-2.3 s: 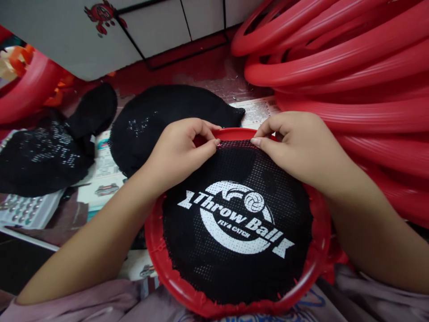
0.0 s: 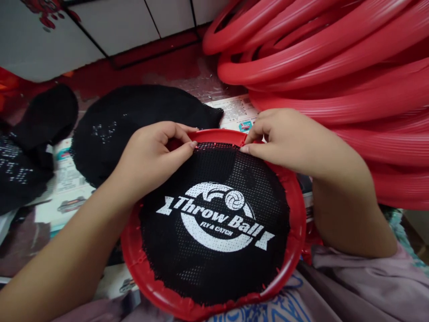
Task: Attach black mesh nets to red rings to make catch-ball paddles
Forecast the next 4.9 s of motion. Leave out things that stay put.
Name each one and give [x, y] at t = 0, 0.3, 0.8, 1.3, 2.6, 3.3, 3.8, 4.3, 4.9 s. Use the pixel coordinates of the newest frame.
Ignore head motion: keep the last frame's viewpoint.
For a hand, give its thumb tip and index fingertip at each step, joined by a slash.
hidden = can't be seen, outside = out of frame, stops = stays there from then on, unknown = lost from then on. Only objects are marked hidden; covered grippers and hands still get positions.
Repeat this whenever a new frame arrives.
red ring with black Throw Ball mesh: [214, 223] [214, 222] [214, 223] [213, 239] hidden hidden hidden hidden hidden
left hand: [194, 144]/[192, 150] [192, 145]/[189, 149] [195, 145]/[191, 149] [164, 138]/[157, 135] unknown
right hand: [245, 148]/[246, 152] [246, 152]/[247, 154] [251, 141]/[252, 146] [237, 114]/[234, 112] unknown

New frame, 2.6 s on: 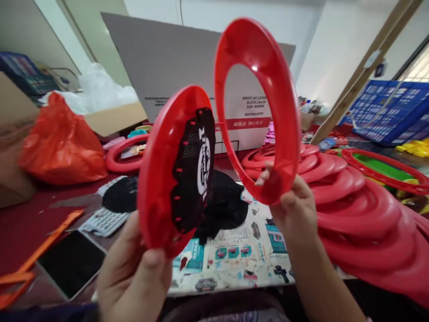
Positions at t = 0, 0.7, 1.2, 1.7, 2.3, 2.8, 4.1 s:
red ring with black Throw Ball mesh: hidden [197, 179] [208, 172] [210, 168] [202, 172] [200, 178] [207, 186]
red plastic ring half: [255, 112] [214, 169] [223, 169] [233, 168] [223, 172] [224, 173] [227, 181]
right hand: [281, 192]/[265, 168] [216, 256]/[215, 222] [228, 257]/[220, 226] [234, 265]/[221, 232] [223, 273]/[211, 236] [220, 272]/[211, 237] [220, 279]/[213, 246]

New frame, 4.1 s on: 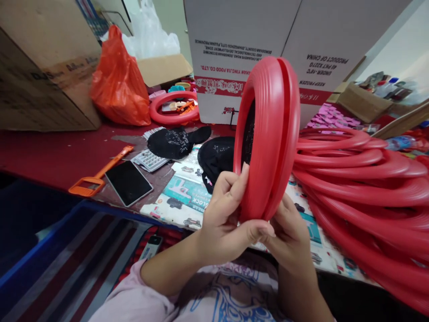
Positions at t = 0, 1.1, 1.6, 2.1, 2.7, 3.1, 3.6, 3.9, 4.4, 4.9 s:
red ring with black Throw Ball mesh: [259, 140] [244, 147] [220, 273] [173, 286] [165, 267] [153, 261] [160, 257] [136, 259] [160, 246] [142, 251]
red plastic ring half: [286, 139] [259, 149] [220, 218] [176, 260] [167, 254] [156, 246] [164, 239] [137, 248] [164, 233] [145, 236]
left hand: [272, 237]/[251, 163] [270, 260]/[245, 171] outside/[80, 254] [98, 321]/[118, 273] [91, 264]/[116, 259] [95, 248]/[118, 241] [132, 230]/[138, 238] unknown
right hand: [251, 229]/[248, 200] [236, 234]/[241, 189] unknown

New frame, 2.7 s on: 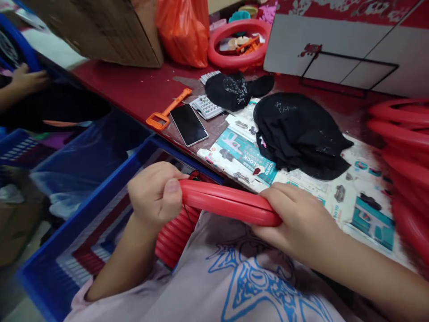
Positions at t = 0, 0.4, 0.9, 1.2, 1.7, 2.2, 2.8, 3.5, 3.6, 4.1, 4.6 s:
red ring with black Throw Ball mesh: [228, 204] [219, 196] [221, 195] [200, 189] [226, 185] [206, 185] [196, 186] [223, 195] [223, 193] [219, 206] [178, 128]
red plastic ring half: [229, 194] [221, 184] [224, 183] [201, 180] [229, 175] [209, 173] [198, 176] [225, 188] [226, 184] [221, 197] [177, 124]
left hand: [175, 180]/[189, 183] [177, 169]/[189, 170] [207, 163]/[203, 173] unknown
right hand: [259, 214]/[263, 212] [248, 202]/[254, 202] [234, 206]/[247, 195] [238, 206]/[241, 201] [227, 201]/[233, 181] [233, 201]/[239, 192] [224, 214]/[234, 194] [222, 202]/[233, 198] [224, 216]/[233, 196] [256, 230]/[255, 219] [253, 143]/[259, 152]

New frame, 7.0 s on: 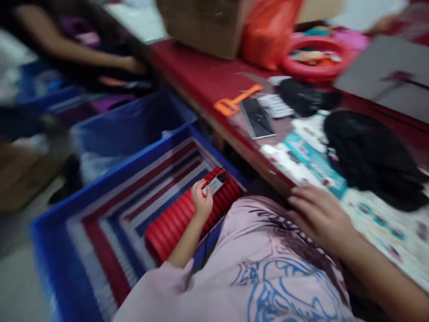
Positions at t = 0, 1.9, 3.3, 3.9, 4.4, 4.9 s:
red plastic ring half: hidden hidden outside outside [384, 96] [367, 82]
left hand: [208, 187]/[204, 183] [401, 277]/outside outside outside outside/[427, 131] outside/[417, 122]

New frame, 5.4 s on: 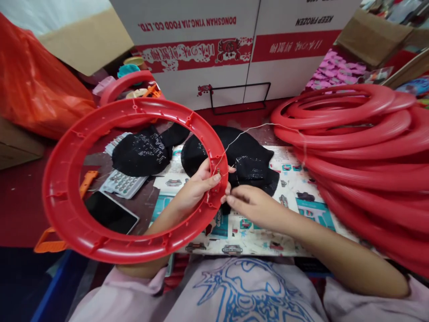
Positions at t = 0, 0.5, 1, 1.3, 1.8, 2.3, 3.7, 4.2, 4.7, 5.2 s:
red plastic ring half: [136, 181] [170, 186] [178, 182] [178, 189] [170, 186] [182, 191] [176, 182] [168, 167] [184, 195] [179, 182]
thin pale string: [268, 126] [325, 177] [310, 233] [317, 255] [331, 260] [260, 174] hidden hidden hidden hidden
left hand: [226, 178]/[224, 162] [242, 198]/[244, 181] [260, 216]/[253, 192] [260, 213]/[247, 199] [254, 218]/[251, 197] [251, 219]/[253, 200] [251, 219]/[248, 185] [253, 224]/[249, 197] [247, 220]/[250, 185] [253, 223]/[252, 200]
right hand: [223, 202]/[223, 208] [249, 199]/[248, 194] [243, 194]/[241, 195] [242, 196]/[242, 198] [243, 204]/[245, 208] [251, 208]/[252, 208] [254, 195]/[252, 198] [249, 202]/[250, 206] [257, 194]/[252, 199] [257, 198]/[254, 204]

